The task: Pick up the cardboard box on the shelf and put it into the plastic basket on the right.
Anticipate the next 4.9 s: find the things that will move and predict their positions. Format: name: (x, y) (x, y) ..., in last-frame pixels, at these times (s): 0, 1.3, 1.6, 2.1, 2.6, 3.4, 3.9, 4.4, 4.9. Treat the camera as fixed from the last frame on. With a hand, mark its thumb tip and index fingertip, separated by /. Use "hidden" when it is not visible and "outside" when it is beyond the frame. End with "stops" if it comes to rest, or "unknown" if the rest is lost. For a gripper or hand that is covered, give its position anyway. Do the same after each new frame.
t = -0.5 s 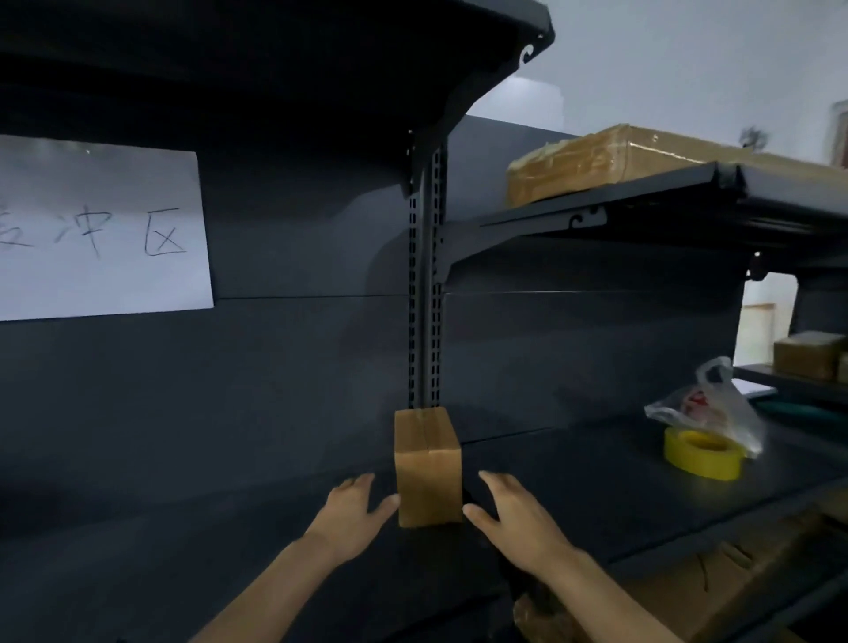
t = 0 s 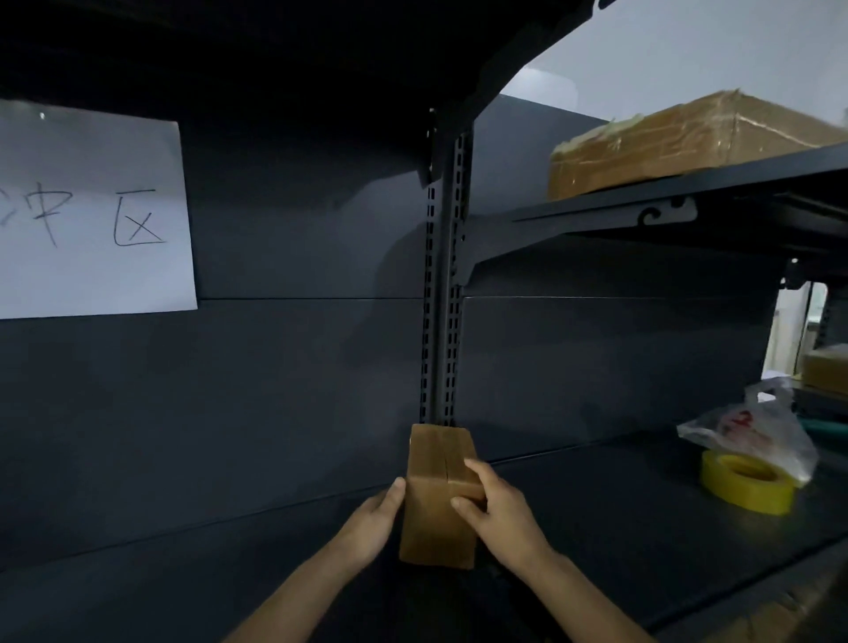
cardboard box with yellow-logo label: (441, 497) (184, 638) outside outside outside outside outside outside outside
left hand: (403, 472)/(413, 473) outside/(91, 635) outside outside outside outside outside outside outside
right hand: (449, 494)/(460, 451) outside/(257, 634) outside outside outside/(9, 613) outside outside outside outside

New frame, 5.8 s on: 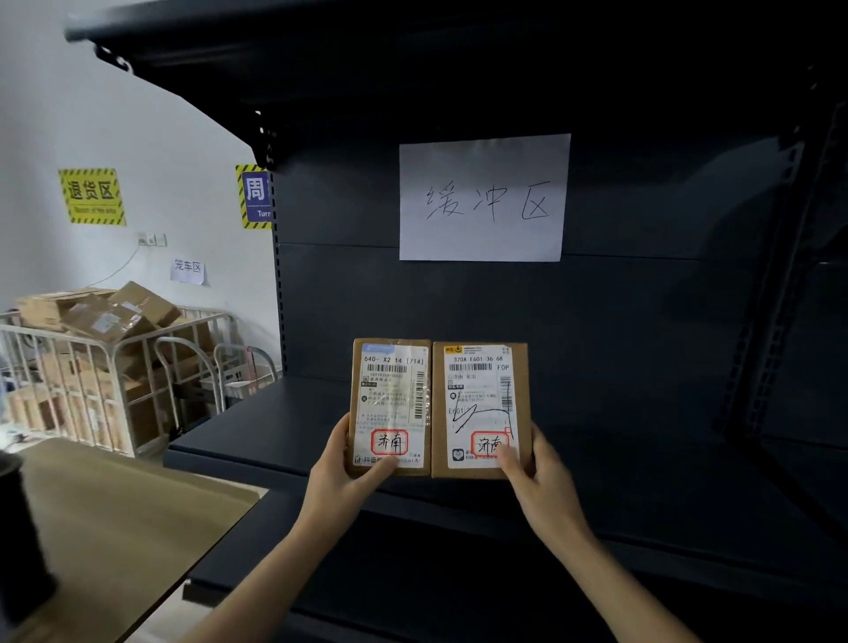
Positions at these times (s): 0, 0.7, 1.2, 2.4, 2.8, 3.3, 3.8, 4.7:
cardboard box with yellow-logo label: (481, 410) (357, 445) (37, 474) outside outside outside outside outside
cardboard box with blue-striped label: (391, 407) (246, 459) outside outside outside outside outside outside
left hand: (394, 462)/(369, 414) (253, 531)/(219, 475) outside outside outside outside outside outside
right hand: (493, 445)/(501, 412) (362, 508)/(377, 451) (38, 546)/(67, 484) outside outside outside outside outside

